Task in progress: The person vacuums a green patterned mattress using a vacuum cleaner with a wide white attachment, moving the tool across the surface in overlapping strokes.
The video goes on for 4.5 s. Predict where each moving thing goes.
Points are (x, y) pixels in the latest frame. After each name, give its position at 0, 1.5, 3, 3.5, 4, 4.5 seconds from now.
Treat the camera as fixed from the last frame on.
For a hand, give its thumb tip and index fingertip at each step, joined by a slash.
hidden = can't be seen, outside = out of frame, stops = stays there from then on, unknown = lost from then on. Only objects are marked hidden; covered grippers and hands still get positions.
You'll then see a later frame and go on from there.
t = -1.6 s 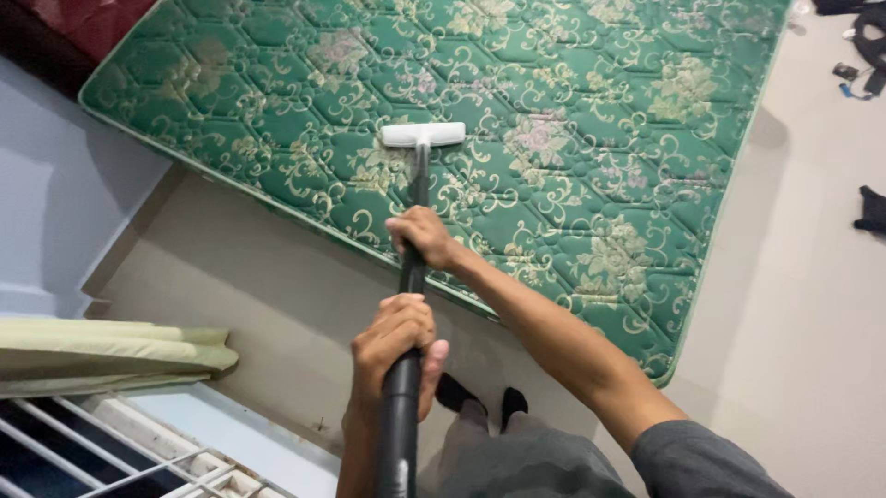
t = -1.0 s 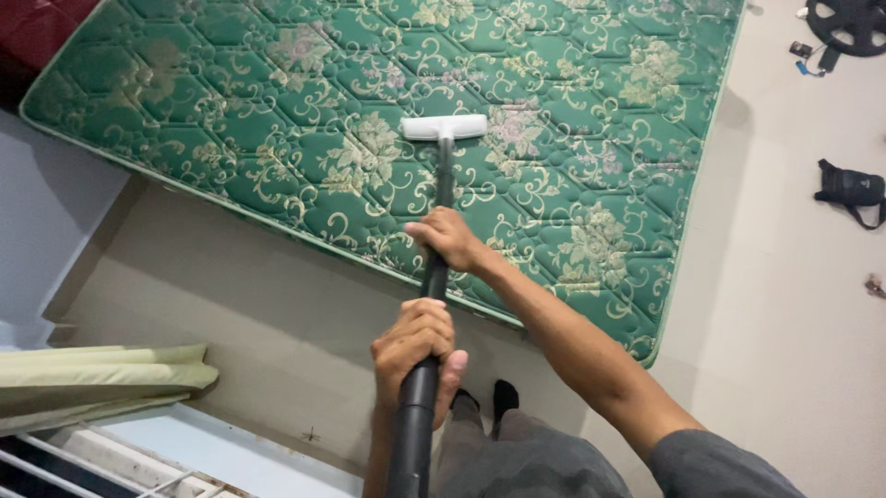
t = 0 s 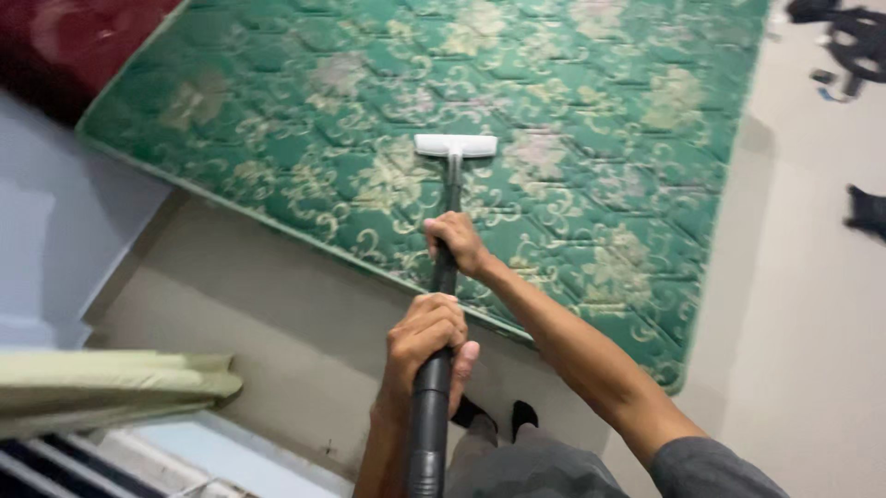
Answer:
black vacuum wand with wide white attachment: (444, 274) (327, 284) (298, 286) (291, 253) (297, 176) (225, 151)
left hand: (474, 341)/(454, 350) (341, 337)/(326, 352) (307, 339)/(292, 353) (281, 294)/(270, 307) (276, 198)/(261, 206) (191, 155)/(180, 166)
right hand: (432, 222)/(436, 250) (319, 246)/(327, 252) (292, 246)/(309, 257) (291, 214)/(315, 235) (307, 148)/(330, 176) (237, 132)/(262, 153)

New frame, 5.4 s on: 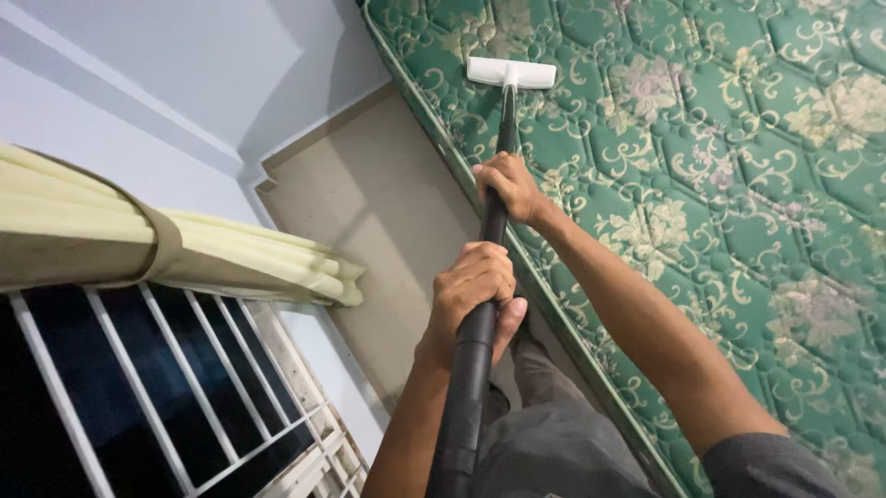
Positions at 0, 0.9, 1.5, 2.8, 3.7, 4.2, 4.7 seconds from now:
black vacuum wand with wide white attachment: (493, 225) (543, 157) (588, 232) (543, 244) (611, 270) (543, 245) (563, 264)
left hand: (525, 296)/(501, 305) (578, 216)/(555, 218) (613, 319)/(588, 314) (572, 342)/(548, 342) (617, 361)/(590, 355) (577, 351)/(554, 348) (572, 354)/(547, 355)
right hand: (475, 179)/(483, 186) (531, 110)/(534, 143) (587, 173)/(580, 203) (533, 198)/(535, 193) (618, 209)/(612, 238) (541, 182)/(534, 212) (570, 196)/(564, 230)

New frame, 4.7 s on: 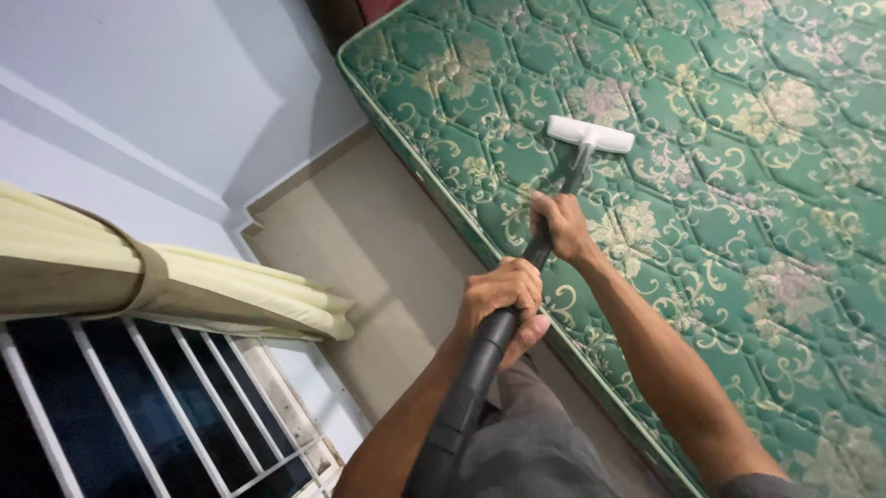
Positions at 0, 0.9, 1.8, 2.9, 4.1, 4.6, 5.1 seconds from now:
black vacuum wand with wide white attachment: (537, 249) (482, 238) (542, 223) (566, 238) (552, 241) (558, 250) (451, 239)
left hand: (547, 315)/(524, 318) (519, 320)/(494, 324) (585, 303)/(559, 298) (610, 333)/(587, 325) (579, 332)/(553, 325) (580, 341)/(559, 333) (489, 317)/(465, 317)
right hand: (540, 194)/(539, 228) (482, 184)/(473, 216) (570, 170)/(532, 206) (604, 190)/(558, 221) (580, 188)/(549, 221) (593, 194)/(557, 227) (453, 175)/(445, 213)

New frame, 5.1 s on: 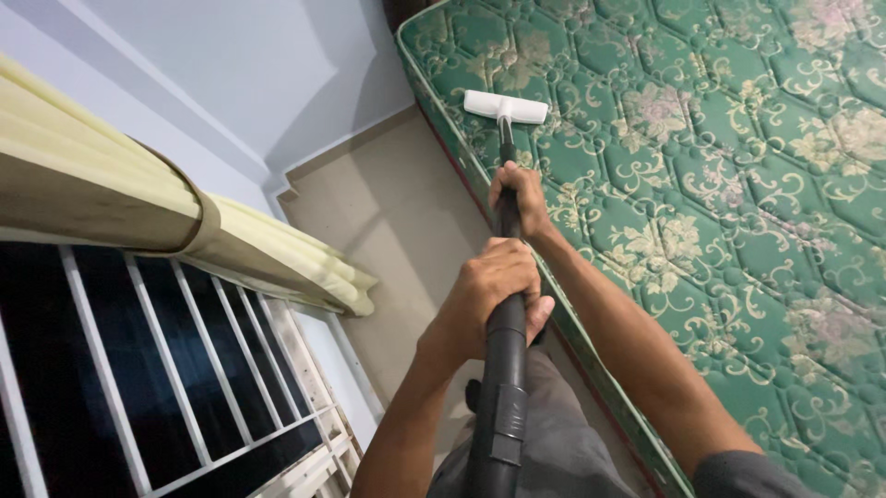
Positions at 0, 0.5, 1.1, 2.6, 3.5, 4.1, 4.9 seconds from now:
black vacuum wand with wide white attachment: (508, 223) (612, 254) (501, 220) (540, 218) (592, 136) (583, 92) (467, 170)
left hand: (550, 301)/(526, 297) (631, 347)/(601, 335) (539, 296)/(516, 292) (578, 301)/(560, 291) (620, 183)/(600, 176) (610, 112)/(591, 108) (503, 212)/(480, 219)
right hand: (512, 162)/(496, 199) (633, 202)/(604, 234) (505, 162)/(491, 195) (553, 163)/(529, 194) (605, 104)/(579, 138) (593, 69)/(573, 104) (463, 126)/(459, 160)

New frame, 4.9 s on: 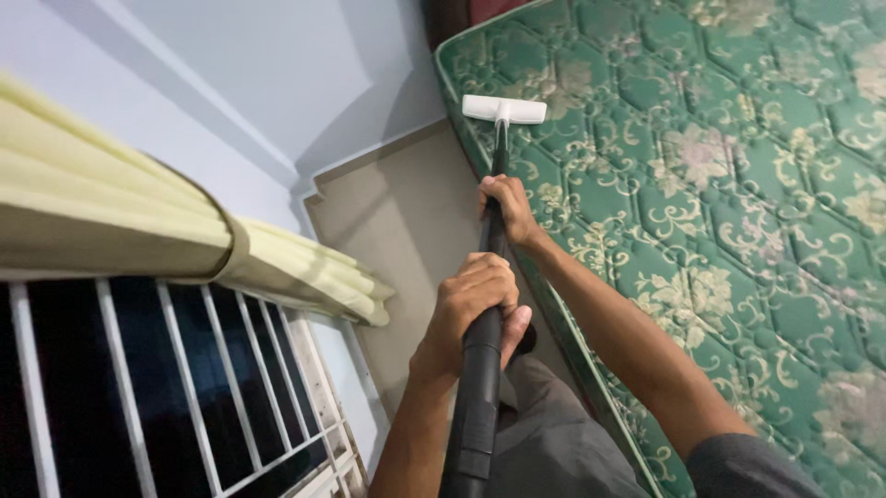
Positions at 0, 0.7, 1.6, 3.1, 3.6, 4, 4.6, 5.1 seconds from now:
black vacuum wand with wide white attachment: (493, 235) (618, 249) (548, 199) (622, 109) (648, 107) (530, 73) (631, 90) (566, 53)
left hand: (528, 307)/(503, 311) (645, 340)/(618, 327) (584, 273)/(560, 270) (657, 144)/(631, 138) (669, 133)/(646, 125) (568, 95)/(550, 92) (649, 103)/(628, 98) (587, 57)/(571, 56)
right hand: (491, 178)/(484, 208) (635, 202)/(614, 233) (557, 153)/(540, 187) (633, 84)/(612, 121) (664, 89)/(639, 122) (529, 50)/(520, 79) (643, 71)/(624, 110) (571, 33)/(561, 69)

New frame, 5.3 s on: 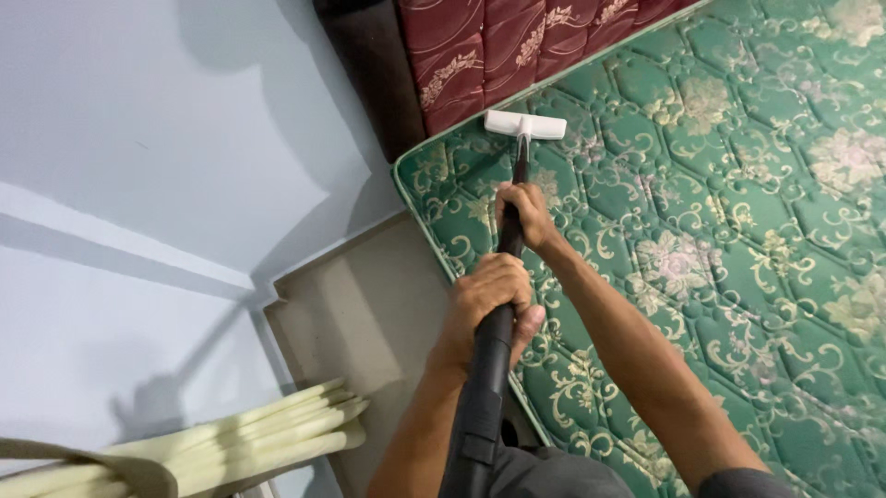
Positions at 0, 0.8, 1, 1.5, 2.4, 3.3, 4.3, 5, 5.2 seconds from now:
black vacuum wand with wide white attachment: (509, 238) (578, 226) (529, 202) (592, 209) (544, 160) (571, 149) (627, 200) (522, 143) (546, 164)
left hand: (543, 306)/(519, 310) (598, 292)/(578, 283) (556, 263)/(537, 255) (607, 260)/(586, 257) (567, 201)/(549, 195) (563, 175)/(554, 161) (608, 219)/(593, 205) (530, 175)/(514, 165) (560, 208)/(538, 200)
right hand: (507, 187)/(505, 217) (593, 183)/(574, 213) (533, 157)/(523, 189) (602, 169)/(590, 202) (548, 127)/(539, 160) (605, 130)/(578, 156) (670, 188)/(632, 211) (540, 111)/(523, 146) (565, 130)/(546, 163)

